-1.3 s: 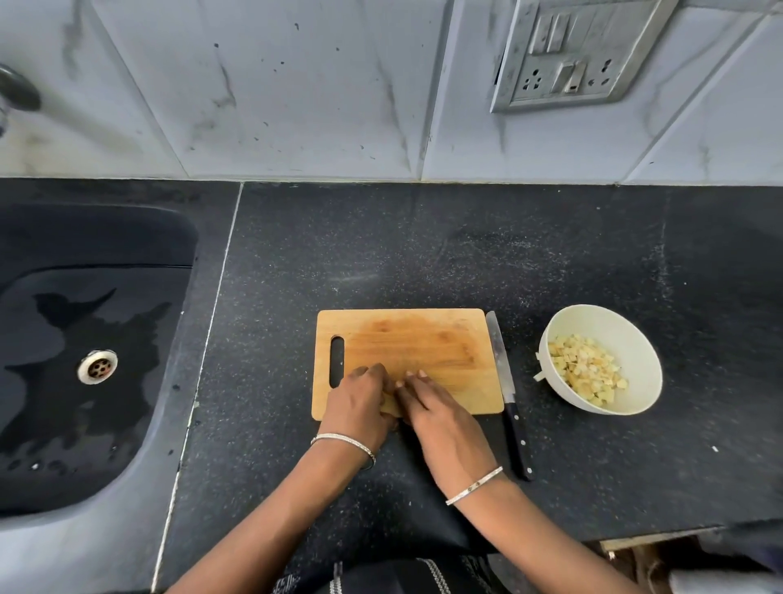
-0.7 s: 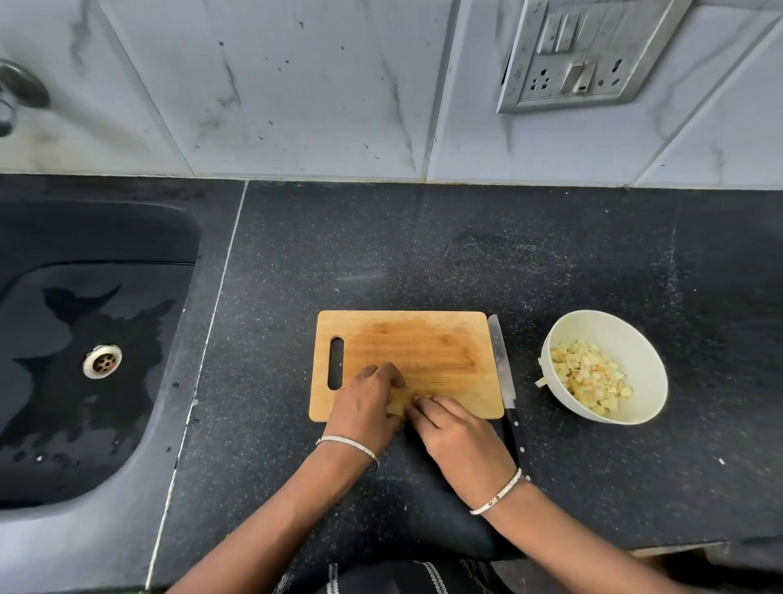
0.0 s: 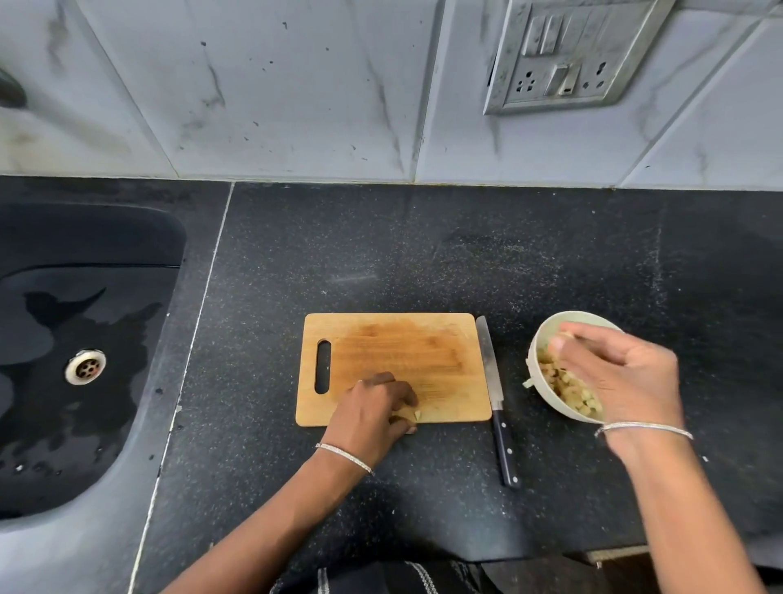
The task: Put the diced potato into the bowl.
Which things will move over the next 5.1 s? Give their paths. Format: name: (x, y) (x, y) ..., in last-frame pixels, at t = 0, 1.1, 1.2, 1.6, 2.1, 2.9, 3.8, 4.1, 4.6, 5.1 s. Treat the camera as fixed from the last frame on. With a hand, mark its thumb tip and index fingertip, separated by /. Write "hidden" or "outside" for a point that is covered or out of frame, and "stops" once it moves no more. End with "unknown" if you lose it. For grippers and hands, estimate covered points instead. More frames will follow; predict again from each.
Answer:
diced potato pieces: (562, 342) (621, 375) stops
small potato cube: hidden (534, 362) (534, 362) (558, 363) (590, 364) hidden hidden hidden hidden hidden
left hand: (417, 421)/(419, 399) (403, 380)/(399, 380) (406, 378)/(404, 377) (397, 370)/(393, 368) (460, 340)/(455, 339) (509, 325)/(520, 324) (395, 384)/(395, 387) (460, 342)/(458, 343) (556, 353)/(567, 352) (561, 341)/(583, 337)
right hand: (553, 344)/(563, 327) (545, 388)/(542, 374) (533, 395)/(523, 368) (535, 423)/(524, 409) (578, 364)/(573, 362) (538, 391)/(542, 390) (565, 372)/(557, 366) (405, 430)/(406, 420) (479, 414)/(482, 411) (619, 374)/(620, 370)

